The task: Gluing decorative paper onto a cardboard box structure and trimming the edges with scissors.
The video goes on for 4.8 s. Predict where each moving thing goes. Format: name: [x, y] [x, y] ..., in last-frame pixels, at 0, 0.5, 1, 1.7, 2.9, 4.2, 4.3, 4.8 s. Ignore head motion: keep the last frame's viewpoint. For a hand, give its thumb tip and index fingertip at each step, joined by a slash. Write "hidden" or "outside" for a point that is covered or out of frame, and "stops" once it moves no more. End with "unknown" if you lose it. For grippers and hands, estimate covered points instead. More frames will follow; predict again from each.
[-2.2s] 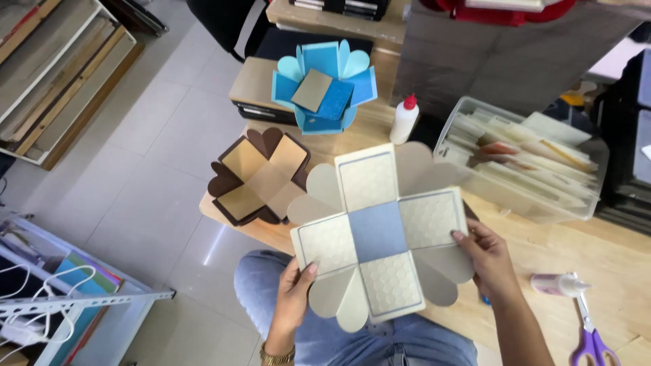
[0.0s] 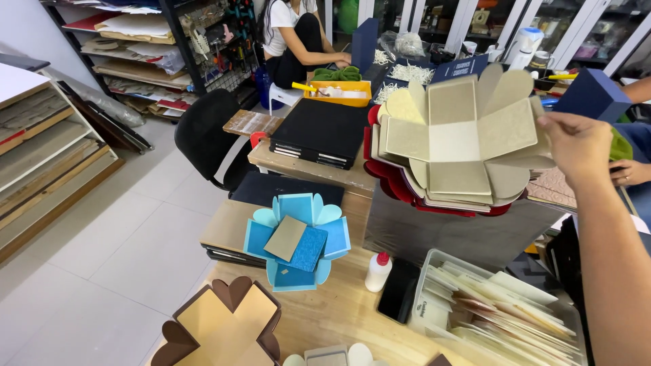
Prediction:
gold petal box layer with white center: [454, 142] [471, 90] [440, 190] outside outside outside outside outside
gold embossed paper square: [506, 128] [559, 84] [591, 142] outside outside stops
right hand: [544, 119]/[544, 114] [630, 64]/[618, 64] outside [384, 341]/[371, 326] outside outside outside outside

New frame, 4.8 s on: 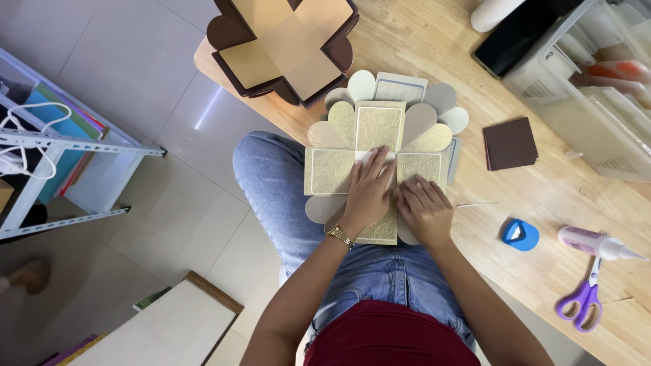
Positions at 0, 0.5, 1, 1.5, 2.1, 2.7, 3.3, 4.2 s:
gold petal box layer with white center: [375, 173] [376, 174] [376, 175] [375, 175] [379, 174] [429, 170] [404, 159] [424, 158]
purple-handled scissors: [591, 282] [591, 282] [591, 282] [591, 282] [591, 282] [589, 284] [597, 319] [416, 227]
gold embossed paper square: [419, 172] [420, 172] [420, 172] [419, 171] [424, 174] [462, 138] [364, 172] [375, 175]
left hand: [391, 192]/[396, 163] [395, 193]/[396, 164] [404, 191]/[398, 166] [397, 181]/[399, 169] [408, 181]/[422, 151] [442, 130]/[415, 127] [370, 178]/[365, 167] [380, 179]/[381, 174]
right hand: [400, 193]/[402, 190] [407, 190]/[407, 189] [414, 187]/[413, 187] [403, 194]/[405, 192] [431, 219]/[425, 213] [576, 308]/[594, 302] [580, 334]/[590, 330] [425, 261]/[415, 244]

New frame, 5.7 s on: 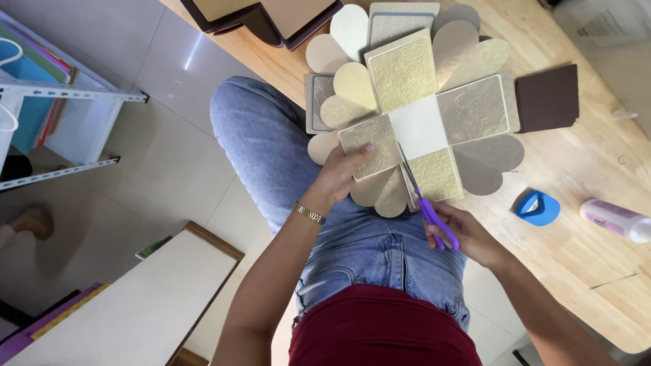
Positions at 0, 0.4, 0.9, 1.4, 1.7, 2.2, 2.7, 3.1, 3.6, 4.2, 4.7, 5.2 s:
purple-handled scissors: [420, 198] [416, 194] [417, 191] [417, 189] [417, 189] [419, 188] [415, 183] [413, 173] [411, 171] [409, 168] stops
right hand: [428, 227]/[415, 205] [421, 225]/[413, 198] [419, 222]/[409, 197] [418, 222]/[411, 196] [415, 223]/[410, 196] [417, 222]/[412, 196] [415, 216]/[409, 190] [411, 208]/[407, 180] stops

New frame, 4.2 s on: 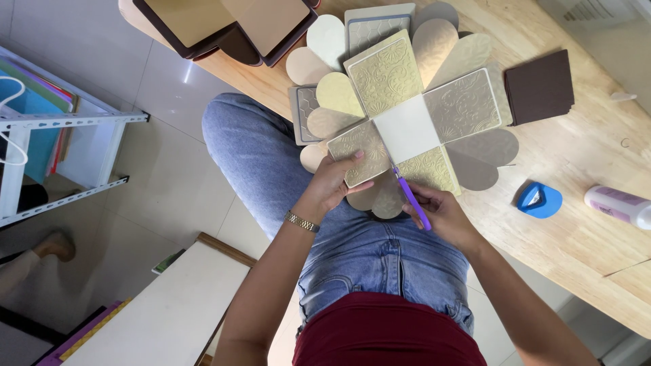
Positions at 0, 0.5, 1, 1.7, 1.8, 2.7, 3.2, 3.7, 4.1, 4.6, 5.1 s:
purple-handled scissors: [399, 176] [397, 176] [398, 174] [401, 181] [399, 177] [399, 167] [398, 165] [414, 175] [514, 166] [537, 155] [523, 135]
left hand: [364, 149]/[360, 149] [363, 150]/[359, 150] [364, 150]/[360, 150] [356, 145]/[357, 152] [356, 145]/[356, 152] [354, 142]/[363, 155] [356, 142]/[363, 154] [355, 144]/[354, 157] [362, 152]/[363, 123] stops
right hand: [405, 210]/[402, 183] [403, 210]/[402, 183] [405, 209]/[403, 183] [410, 214]/[403, 190] [407, 211]/[400, 185] [404, 202]/[400, 174] [403, 200]/[400, 174] [422, 212]/[416, 183] [495, 204]/[512, 173] [518, 189]/[537, 175] [435, 164]/[440, 149]

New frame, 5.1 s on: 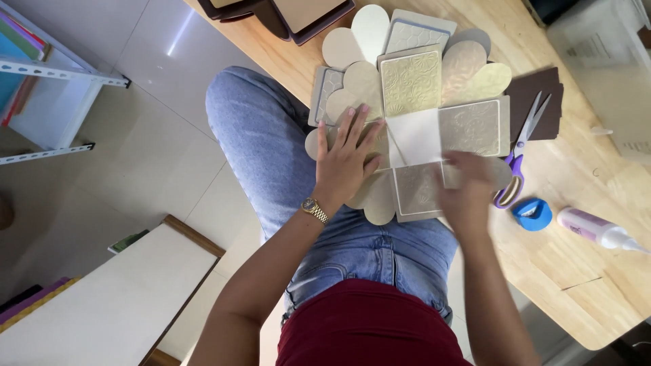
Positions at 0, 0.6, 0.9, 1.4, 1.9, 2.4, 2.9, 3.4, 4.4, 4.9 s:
gold petal box layer with white center: [414, 138] [404, 149] [409, 148] [414, 146] [419, 149] [430, 150] [432, 153] [431, 153] [413, 157] [407, 156]
gold embossed paper square: [377, 148] [377, 148] [374, 148] [374, 145] [370, 152] [373, 161] [373, 163] [371, 164] stops
thin gold paper strip: [397, 145] [397, 145] [412, 137] [430, 155] hidden hidden hidden hidden hidden hidden
left hand: [381, 156]/[382, 120] [341, 147]/[342, 107] [376, 159]/[386, 132] [363, 178]/[368, 139] [368, 183]/[368, 129] [377, 164]/[379, 129] [370, 158]/[386, 131] [376, 154]/[389, 144] [359, 151]/[375, 120] [361, 144]/[373, 115]
right hand: [441, 169]/[447, 156] [408, 158]/[413, 155] [418, 158]/[421, 159] [433, 164]/[435, 148] [476, 163]/[475, 157] [506, 188]/[516, 179] [511, 188]/[523, 173] [513, 177]/[525, 176] [379, 162]/[386, 154] [383, 169]/[385, 164]

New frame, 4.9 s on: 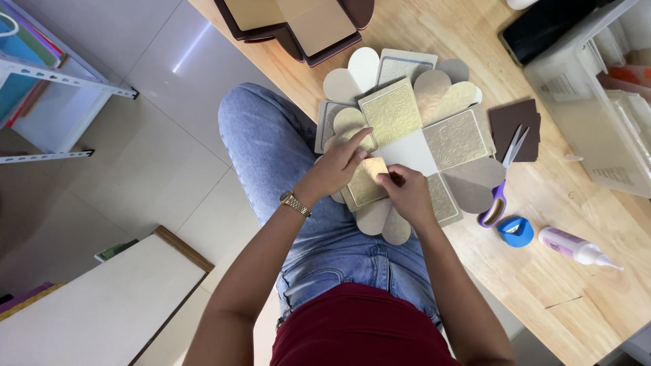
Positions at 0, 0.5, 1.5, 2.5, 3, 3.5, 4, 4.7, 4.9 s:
gold petal box layer with white center: [407, 157] [404, 159] [410, 164] [478, 171] stops
purple-handled scissors: [503, 175] [503, 175] [503, 175] [498, 176] [516, 225] [499, 250] [484, 245] [487, 246] [482, 244]
gold embossed paper square: [367, 180] [369, 181] [452, 185] [436, 158] [517, 170] [524, 188] stops
left hand: [363, 152]/[374, 126] [364, 151]/[373, 126] [349, 154]/[359, 136] [410, 178]/[413, 156] [487, 202]/[515, 168] [498, 224]/[521, 187] [496, 226]/[521, 191] stops
right hand: [380, 179]/[383, 175] [384, 185]/[385, 186] [462, 197]/[466, 186] [485, 205]/[492, 205] [515, 284]/[472, 237] [510, 337]/[459, 261] [479, 316]/[449, 258] [482, 317]/[450, 266] [470, 305]/[448, 265]

